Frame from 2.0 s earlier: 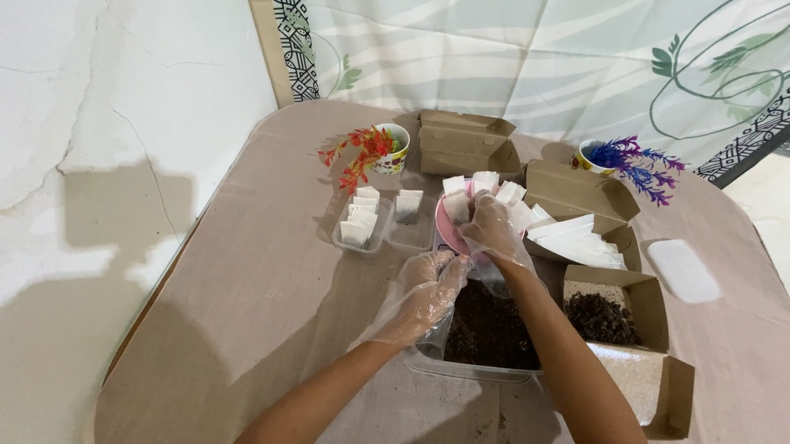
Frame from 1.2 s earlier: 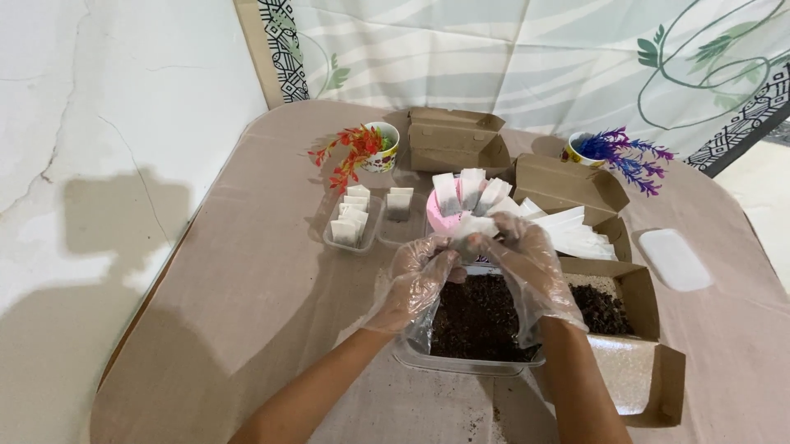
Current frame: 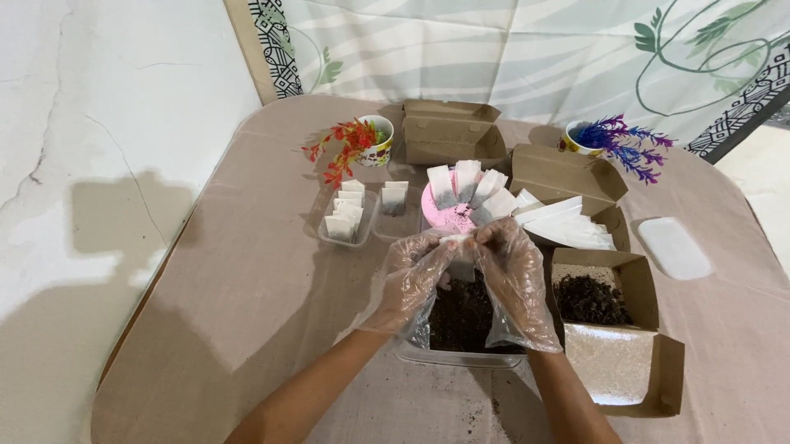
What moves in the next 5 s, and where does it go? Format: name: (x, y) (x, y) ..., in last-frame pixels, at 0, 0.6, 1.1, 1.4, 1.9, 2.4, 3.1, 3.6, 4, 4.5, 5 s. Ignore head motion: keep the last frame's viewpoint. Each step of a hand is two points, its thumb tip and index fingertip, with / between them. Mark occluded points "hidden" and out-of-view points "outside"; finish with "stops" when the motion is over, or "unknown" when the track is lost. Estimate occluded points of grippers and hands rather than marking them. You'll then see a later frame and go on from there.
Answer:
filled white tea bag: (459, 253) (462, 253) (465, 259) (463, 253) (463, 253) (458, 255) (460, 263) (438, 216) (390, 198) stops
left hand: (463, 238)/(461, 245) (474, 242)/(471, 245) (463, 245)/(458, 242) (470, 254)/(462, 236) (473, 250)/(460, 243) (450, 256)/(465, 249) (467, 263)/(465, 248) (459, 264)/(461, 266) (457, 263)/(456, 277) (456, 265)/(455, 280) (457, 261)/(451, 273)
right hand: (469, 242)/(478, 242) (462, 241)/(465, 235) (464, 237)/(463, 240) (465, 240)/(463, 241) (460, 240)/(461, 240) (466, 252)/(461, 242) (464, 260)/(457, 261) (444, 217)/(445, 216) (396, 193)/(399, 199) (439, 163)/(441, 156) (439, 172)/(448, 161)

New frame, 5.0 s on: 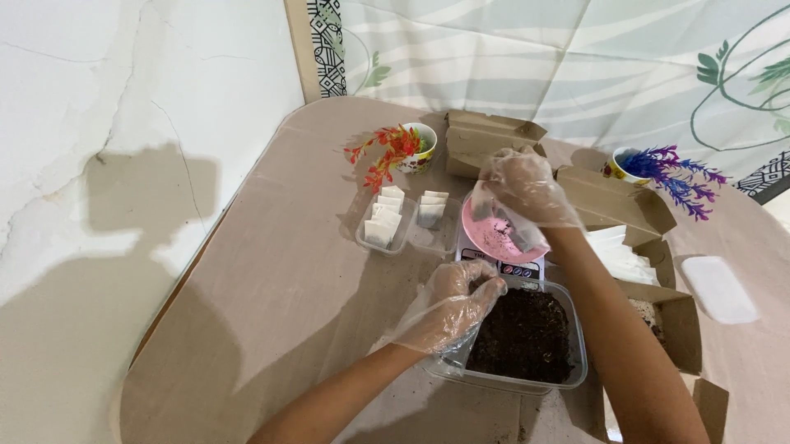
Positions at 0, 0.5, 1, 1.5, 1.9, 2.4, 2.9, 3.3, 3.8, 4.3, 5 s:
filled white tea bag: (484, 200) (507, 271) (497, 265) (511, 278) (508, 282) (515, 289) (525, 287) (517, 292) (519, 289) (522, 291) (518, 273)
left hand: (504, 283)/(495, 293) (519, 275)/(509, 274) (522, 263)/(513, 255) (509, 268)/(505, 268) (510, 271)/(504, 264) (516, 272)/(514, 268) (533, 281)/(527, 269) (520, 275)/(513, 269) (523, 286)/(516, 271) (522, 275)/(519, 278) (513, 275)/(510, 273)
right hand: (482, 187)/(492, 177) (512, 253)/(504, 249) (498, 269)/(506, 264) (503, 268)/(510, 257) (506, 275)/(506, 272) (513, 270)/(510, 271) (511, 267)/(511, 263) (518, 283)/(512, 275) (520, 282)/(516, 272) (510, 281)/(507, 278) (524, 256)/(522, 268)

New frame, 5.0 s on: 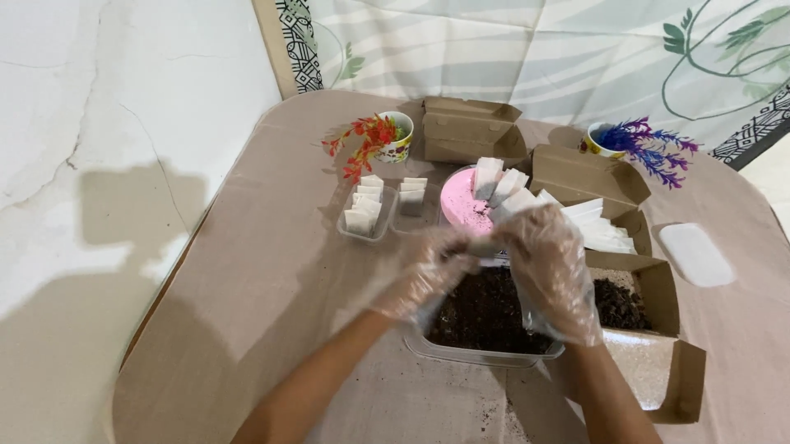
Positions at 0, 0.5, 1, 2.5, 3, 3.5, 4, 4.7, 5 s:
filled white tea bag: (484, 245) (396, 188) (376, 189) (411, 203) stops
filled white tea bag: (486, 178) (486, 178) (486, 178) (486, 178) (484, 179) (483, 212) (504, 223) (510, 228) (515, 230)
left hand: (482, 249)/(481, 249) (382, 196)/(368, 188) (371, 203)/(354, 189) (376, 202)/(356, 187) (395, 194)/(389, 188) (485, 224)/(467, 194) (513, 223)/(506, 218) (523, 213)/(515, 213) (513, 222)/(506, 220)
right hand: (493, 231)/(492, 242) (395, 193)/(394, 191) (377, 174)/(383, 189) (396, 182)/(398, 183) (490, 162)/(500, 157) (488, 196)/(485, 194) (514, 223)/(528, 219) (514, 222)/(513, 212) (517, 223)/(522, 224)

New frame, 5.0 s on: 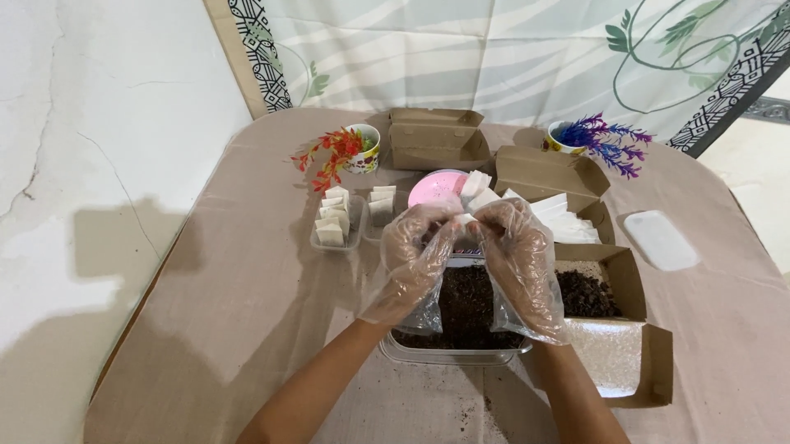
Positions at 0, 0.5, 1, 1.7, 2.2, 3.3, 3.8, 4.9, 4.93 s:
filled white tea bag: (465, 229) (471, 233) (464, 239) (464, 252) (456, 252) (349, 188) hidden hidden hidden
left hand: (462, 222)/(457, 220) (470, 232)/(460, 220) (464, 238)/(458, 230) (466, 239)/(460, 238) (453, 245)/(452, 254) (330, 187)/(332, 185) (329, 186)/(332, 186) (335, 195)/(342, 194) (336, 196)/(344, 193)
right hand: (468, 223)/(472, 223) (468, 222)/(470, 227) (469, 229)/(471, 223) (466, 237)/(463, 237) (458, 247)/(461, 250) (352, 183)/(356, 188) (348, 192)/(351, 197) (368, 194)/(369, 192) (373, 194)/(372, 193)

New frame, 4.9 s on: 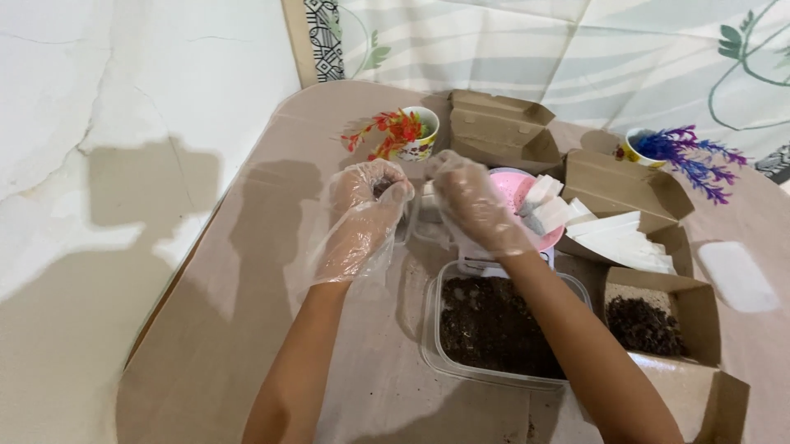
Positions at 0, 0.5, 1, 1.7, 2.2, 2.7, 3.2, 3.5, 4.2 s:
empty white tea bag: hidden hidden hidden (559, 279) (545, 269) (550, 303) (576, 268) (516, 249) (549, 297)
left hand: (403, 190)/(411, 188) (449, 218)/(460, 219) (491, 235)/(482, 243) (557, 279)/(546, 245) (542, 283)/(532, 274) (547, 284)/(550, 282) (531, 269)/(540, 280) (512, 252)/(509, 248) (542, 272)/(541, 277)
right hand: (432, 188)/(431, 186) (588, 213)/(572, 218) (608, 210)/(600, 220) (572, 268)/(572, 258) (539, 300)/(529, 290) (550, 264)/(549, 254) (619, 249)/(608, 247) (523, 308)/(518, 295) (551, 292)/(553, 284)

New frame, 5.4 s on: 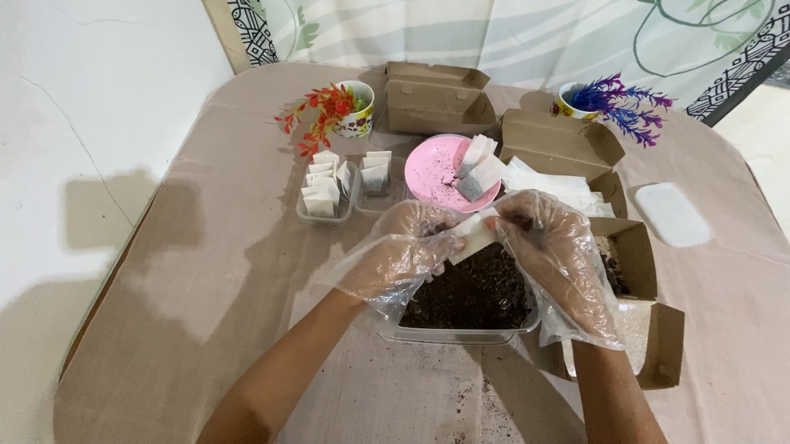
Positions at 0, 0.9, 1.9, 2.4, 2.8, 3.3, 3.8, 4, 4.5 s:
empty white tea bag: (473, 234) (474, 215) (477, 212) (476, 211) (477, 209) (470, 209) (471, 202) (476, 207) (461, 210)
left hand: (444, 214)/(469, 235) (471, 225)/(471, 206) (472, 222)/(475, 205) (470, 222)/(472, 208) (424, 213)/(474, 211) (446, 208)/(462, 190) (474, 216)/(463, 210) (450, 209)/(443, 164) (440, 219)/(455, 197)
right hand: (492, 215)/(495, 207) (483, 221)/(481, 214) (486, 220)/(482, 218) (478, 218)/(482, 216) (481, 216)/(480, 217) (466, 225)/(474, 213) (484, 223)/(493, 215) (510, 226)/(517, 211) (479, 236)/(486, 206)

